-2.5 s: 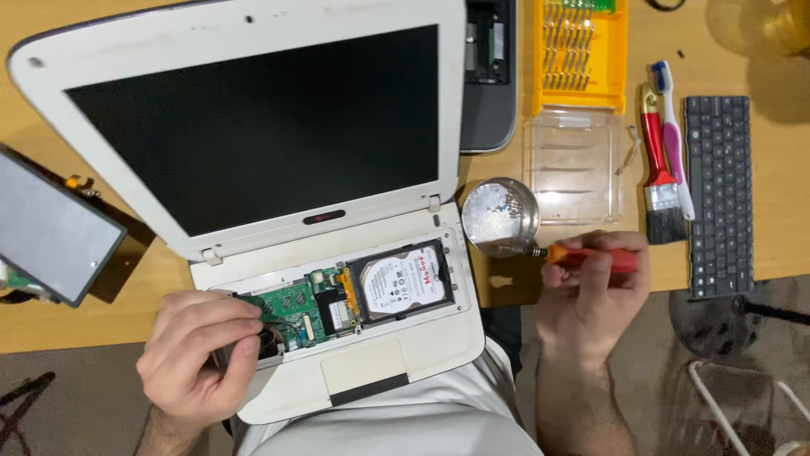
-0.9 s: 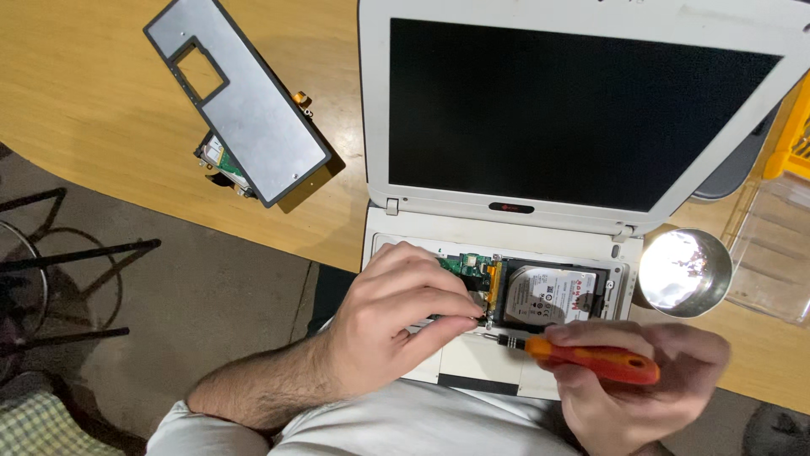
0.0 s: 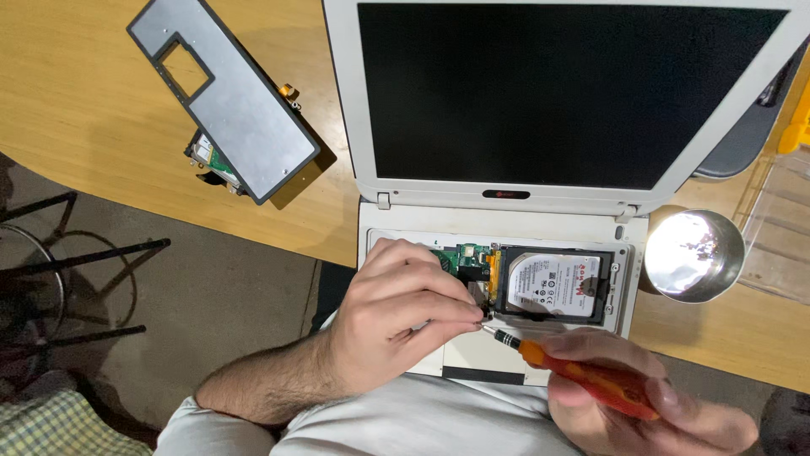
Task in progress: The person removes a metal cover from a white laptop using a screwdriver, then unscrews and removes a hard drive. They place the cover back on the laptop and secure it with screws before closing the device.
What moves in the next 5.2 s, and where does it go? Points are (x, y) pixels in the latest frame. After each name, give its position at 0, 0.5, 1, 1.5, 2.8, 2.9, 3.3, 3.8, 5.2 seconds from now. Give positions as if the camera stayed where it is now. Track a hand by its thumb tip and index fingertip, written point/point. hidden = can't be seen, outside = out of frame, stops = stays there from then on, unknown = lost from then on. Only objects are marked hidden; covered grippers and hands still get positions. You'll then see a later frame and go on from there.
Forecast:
red and orange screwdriver: (580, 371) (560, 382) (578, 385) (573, 360) (468, 345) (462, 347) (456, 343) (456, 339) (394, 347)
left hand: (478, 316)/(475, 313) (474, 310)/(473, 314) (461, 309)/(463, 291) (375, 315)/(361, 285) (399, 342)/(389, 344) (396, 341)/(391, 343) (395, 337)/(393, 342) (398, 337)/(393, 340) (407, 350)/(414, 318)
right hand: (650, 379)/(566, 347) (540, 390)/(538, 353) (640, 384)/(539, 346) (603, 355)/(529, 328) (462, 357)/(488, 341) (457, 357)/(480, 341) (449, 359)/(466, 337) (437, 342)/(443, 327) (408, 372)/(392, 359)

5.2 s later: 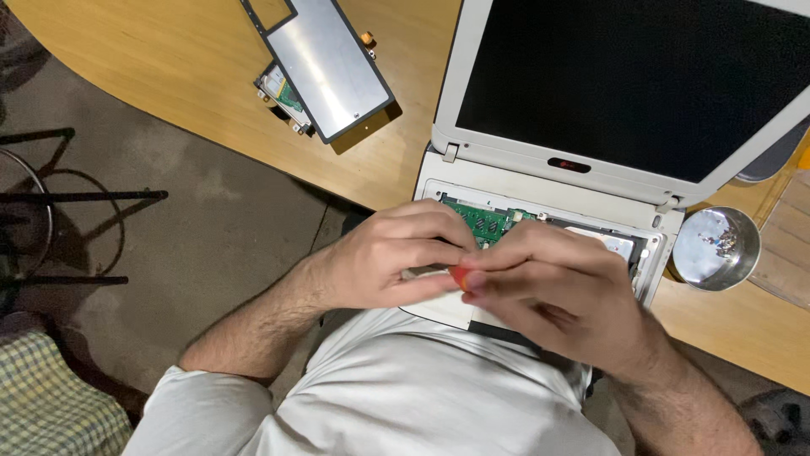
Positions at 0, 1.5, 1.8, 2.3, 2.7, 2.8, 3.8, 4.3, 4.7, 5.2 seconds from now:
red and orange screwdriver: (463, 276) hidden (468, 278) hidden hidden hidden hidden (467, 271) (477, 264) (488, 266)
left hand: (464, 287)/(474, 259) (459, 276)/(464, 257) (462, 282)/(470, 258) (461, 278)/(467, 260) (462, 272)/(461, 258) (460, 284)/(462, 263) (464, 284)/(466, 269) (465, 289)/(480, 255) (434, 253)/(446, 236) (463, 267)/(454, 259)
right hand: (472, 300)/(463, 285) (467, 299)/(446, 279) (454, 307)/(454, 277) (464, 300)/(450, 280) (465, 288)/(444, 269) (459, 306)/(457, 283) (462, 301)/(460, 290) (455, 300)/(468, 272) (458, 283)/(467, 250) (466, 281)/(470, 253)

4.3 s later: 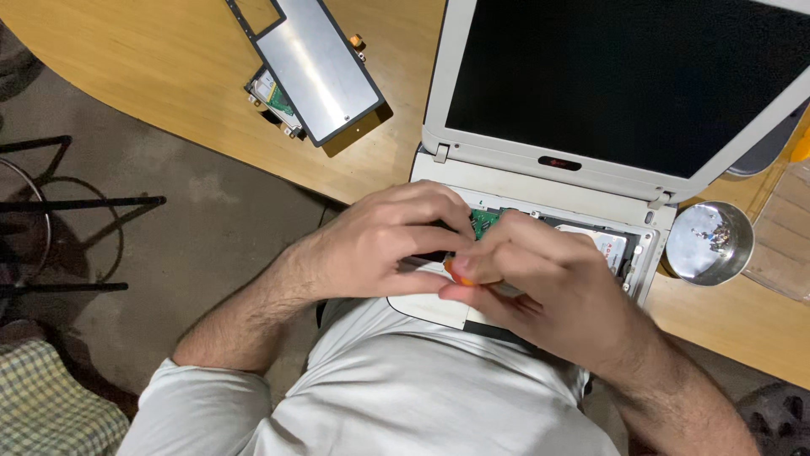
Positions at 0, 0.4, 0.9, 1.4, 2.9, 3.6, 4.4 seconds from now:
red and orange screwdriver: (459, 271) (469, 264) (481, 266) (545, 319) (679, 324) (651, 358) (735, 339)
metal cover plate with black rim: (304, 46) (304, 46) (304, 46) (304, 46) (290, 32) (419, 105) (540, 255)
left hand: (458, 290)/(473, 255) (427, 254)/(439, 237) (456, 268)/(448, 259) (512, 271)/(510, 278) (321, 120)/(330, 124) (472, 294)/(463, 304) (533, 305)/(577, 237)
right hand: (448, 301)/(460, 273) (452, 284)/(459, 250) (460, 281)/(463, 253) (533, 286)/(529, 274) (655, 295)/(648, 303) (600, 350)/(595, 295) (677, 313)/(693, 267)

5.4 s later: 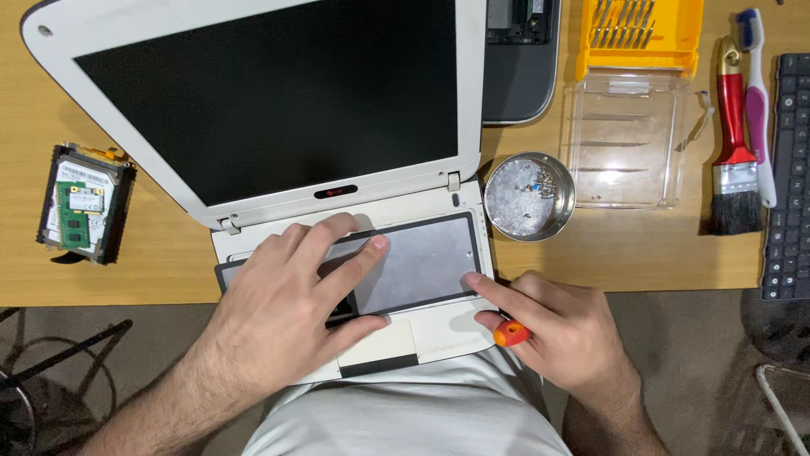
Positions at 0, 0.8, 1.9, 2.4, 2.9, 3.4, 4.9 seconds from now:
red and orange screwdriver: (510, 332) (507, 330) (696, 239) (689, 232) (623, 278) (534, 260) (531, 261)
metal cover plate with black rim: (354, 272) (361, 274) (374, 273) (371, 273) (335, 270) (311, 271) (316, 287)
left hand: (385, 323)/(376, 244) (390, 330)/(413, 275) (439, 368)/(463, 280) (430, 368)/(464, 281) (419, 373)/(442, 283) (432, 313)/(435, 267) (441, 318)/(439, 267)
right hand: (480, 310)/(474, 276) (478, 312)/(471, 278) (682, 213)/(706, 222) (673, 207)/(695, 215) (601, 274)/(625, 269) (492, 254)/(528, 243) (493, 255)/(529, 246)

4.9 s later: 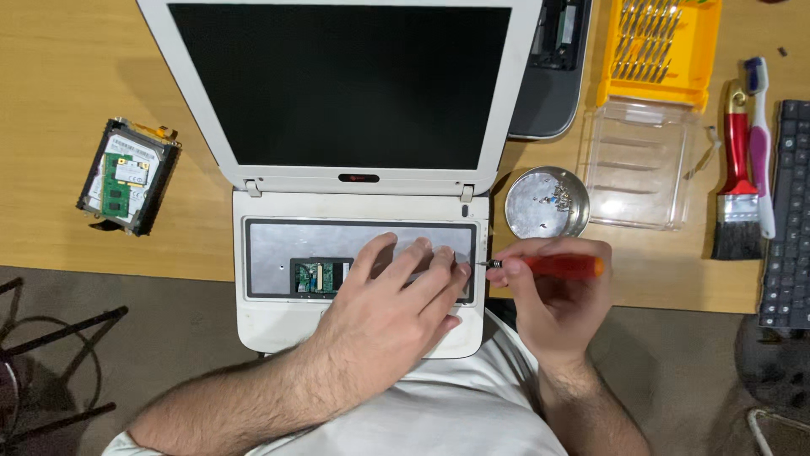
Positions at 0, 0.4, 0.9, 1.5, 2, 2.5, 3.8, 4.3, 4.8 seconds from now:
red and orange screwdriver: (547, 266) (540, 270) (532, 277) (485, 258) (477, 268) (467, 266) hidden hidden hidden
right hand: (512, 257)/(546, 252) (500, 259)/(527, 255) (491, 268)/(532, 265) (493, 267)/(477, 239) (466, 283)/(476, 274) (475, 282)/(473, 271) (488, 296)/(478, 270) (520, 250)/(496, 284) (522, 272)/(484, 277)

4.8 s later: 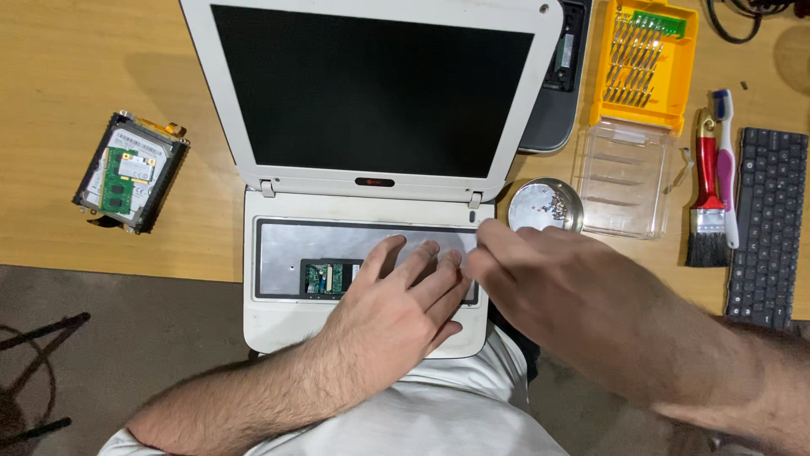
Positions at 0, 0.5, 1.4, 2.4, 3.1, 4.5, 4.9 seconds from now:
red and orange screwdriver: hidden (485, 270) (489, 269) (488, 272) (482, 268) (545, 304) (545, 171)
left hand: (459, 324)/(462, 270) (459, 322)/(462, 270) (458, 325)/(457, 273) (459, 325)/(463, 271) (458, 324)/(465, 269) (405, 308)/(419, 274) (243, 171)/(238, 106)
right hand: (531, 271)/(496, 275) (489, 275)/(536, 282) (475, 298)/(544, 293) (499, 278)/(532, 275) (514, 253)/(524, 286) (502, 306)/(502, 260) (505, 164)/(546, 88)

